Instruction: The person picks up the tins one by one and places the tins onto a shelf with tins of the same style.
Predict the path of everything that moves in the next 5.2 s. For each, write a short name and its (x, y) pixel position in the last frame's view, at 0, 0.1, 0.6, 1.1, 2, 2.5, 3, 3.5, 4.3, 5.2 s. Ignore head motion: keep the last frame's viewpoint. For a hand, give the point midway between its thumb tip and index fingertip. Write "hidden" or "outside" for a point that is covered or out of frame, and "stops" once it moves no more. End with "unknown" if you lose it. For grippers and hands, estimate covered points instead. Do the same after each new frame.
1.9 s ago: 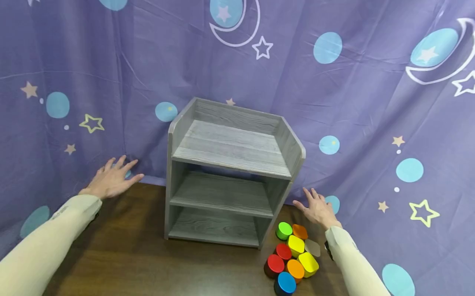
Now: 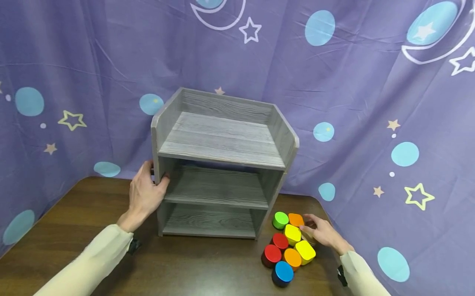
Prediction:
gold square tin: (308, 237) (308, 237) (308, 237) (309, 236) (312, 230) (303, 221) (275, 221) (233, 189) (191, 142) (178, 139)
right hand: (296, 222) (296, 224) (297, 226) (306, 236) (306, 230) (299, 222) (272, 221) (227, 189) (186, 143) (173, 141)

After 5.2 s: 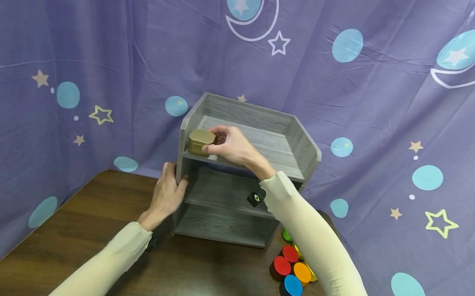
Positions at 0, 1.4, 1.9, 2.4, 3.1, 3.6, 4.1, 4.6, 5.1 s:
yellow square tin: (312, 275) (312, 275) (312, 275) (312, 275) (317, 264) (317, 265) (317, 266) (319, 264) (316, 257)
right hand: (199, 144) (299, 193) (318, 220) (314, 242) (308, 258) (307, 265) (308, 267) (310, 265) (307, 257)

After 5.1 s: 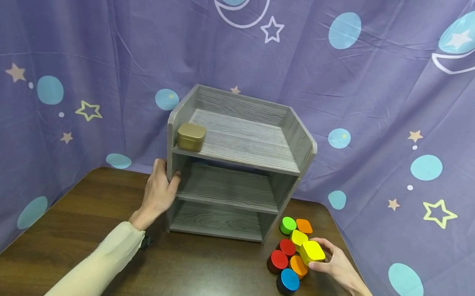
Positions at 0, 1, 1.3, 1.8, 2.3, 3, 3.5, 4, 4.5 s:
yellow square tin: (312, 252) (282, 235) (273, 227) (258, 197) (247, 167) (232, 147) (225, 144) stops
right hand: (304, 251) (274, 234) (265, 224) (249, 196) (239, 166) (222, 148) (216, 147) (212, 145) (212, 144)

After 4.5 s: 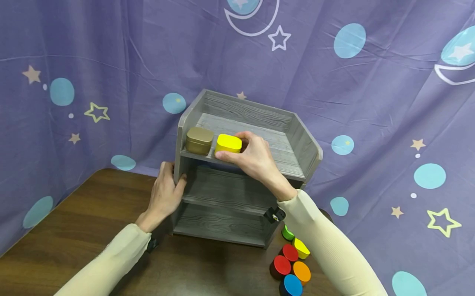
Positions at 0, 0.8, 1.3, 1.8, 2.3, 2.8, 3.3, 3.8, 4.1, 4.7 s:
right hand: (219, 148) (245, 150) (282, 175) (318, 199) (328, 212) (324, 223) (314, 230) (306, 231) (304, 230) (301, 228)

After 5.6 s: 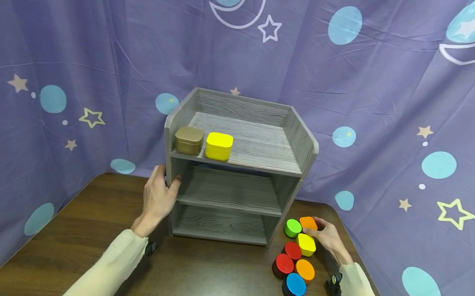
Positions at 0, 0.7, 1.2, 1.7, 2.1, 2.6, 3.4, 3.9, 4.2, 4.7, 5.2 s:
orange square tin: (308, 224) (308, 223) (309, 224) (312, 220) (314, 217) (311, 219) (289, 220) (270, 199) (264, 185) (257, 161) (252, 154)
right hand: (302, 224) (303, 222) (303, 224) (307, 220) (308, 216) (305, 217) (283, 218) (264, 197) (259, 183) (252, 158) (246, 152)

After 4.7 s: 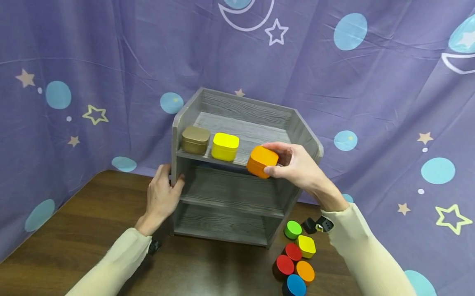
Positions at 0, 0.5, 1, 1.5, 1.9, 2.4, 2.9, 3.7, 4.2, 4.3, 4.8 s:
orange square tin: (262, 162) (257, 155) (254, 153) stops
right hand: (258, 160) (252, 153) (250, 151) (249, 150) (264, 147) (287, 174) (306, 199) (310, 225) (308, 238) (307, 240) (307, 243)

